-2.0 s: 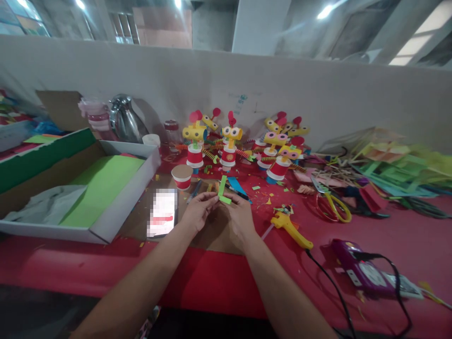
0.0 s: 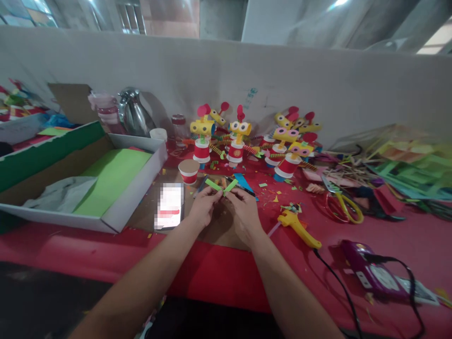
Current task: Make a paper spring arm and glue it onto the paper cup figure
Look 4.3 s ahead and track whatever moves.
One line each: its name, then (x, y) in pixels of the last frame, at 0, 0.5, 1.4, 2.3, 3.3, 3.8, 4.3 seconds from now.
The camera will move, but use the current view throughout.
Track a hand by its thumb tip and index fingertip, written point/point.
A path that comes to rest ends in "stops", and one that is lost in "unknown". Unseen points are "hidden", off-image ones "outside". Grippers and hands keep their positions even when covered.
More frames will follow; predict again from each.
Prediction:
green folded paper strips: (222, 189) (224, 188) (221, 190) (223, 190) (213, 196) stops
left hand: (228, 188)/(223, 188) (227, 186)/(224, 186) (228, 189)/(222, 191) (230, 192)/(226, 191) (216, 199)/(215, 197) stops
right hand: (228, 190)/(227, 189) (230, 189)/(229, 189) (228, 190)/(228, 191) (228, 189)/(230, 191) (218, 199)/(220, 199) stops

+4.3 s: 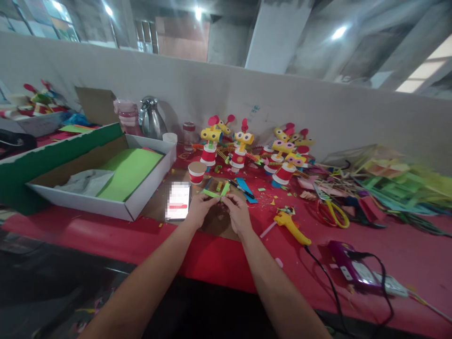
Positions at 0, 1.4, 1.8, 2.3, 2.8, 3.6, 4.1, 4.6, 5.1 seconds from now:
left hand: (223, 195)/(223, 194) (224, 196)/(221, 193) (223, 194)/(222, 192) (222, 196)/(218, 195) (220, 196)/(212, 191) (222, 198)/(218, 194) (223, 197)/(219, 193) (223, 197)/(219, 193) (221, 195)/(216, 189)
right hand: (225, 194)/(224, 196) (224, 194)/(223, 195) (223, 194)/(222, 195) (221, 195)/(222, 194) (221, 196)/(221, 196) (222, 195)/(222, 195) (221, 198)/(222, 195) (221, 198)/(221, 195) (218, 199)/(220, 188)

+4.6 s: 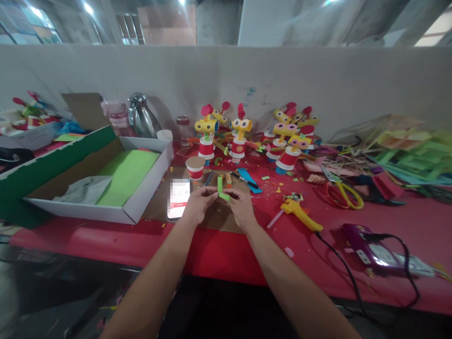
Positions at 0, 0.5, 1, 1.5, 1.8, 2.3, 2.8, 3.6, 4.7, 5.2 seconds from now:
right hand: (222, 192)/(223, 189) (219, 194)/(220, 182) (223, 190)/(222, 189) (223, 191)/(221, 190) (223, 189)/(222, 187) (225, 188)/(226, 189) stops

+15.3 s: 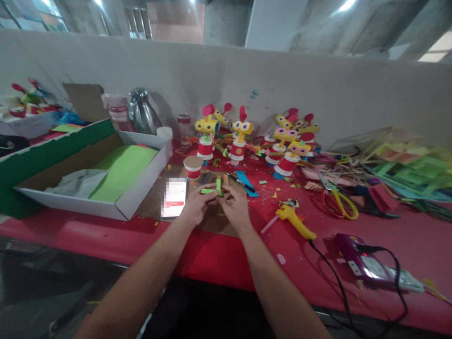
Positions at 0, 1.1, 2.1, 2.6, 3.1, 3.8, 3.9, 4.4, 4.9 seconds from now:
right hand: (222, 194)/(220, 185) (225, 189)/(222, 191) (224, 188)/(222, 190) (228, 187)/(226, 182) (221, 192)/(220, 189) (225, 188)/(222, 188) (224, 189)/(222, 187) stops

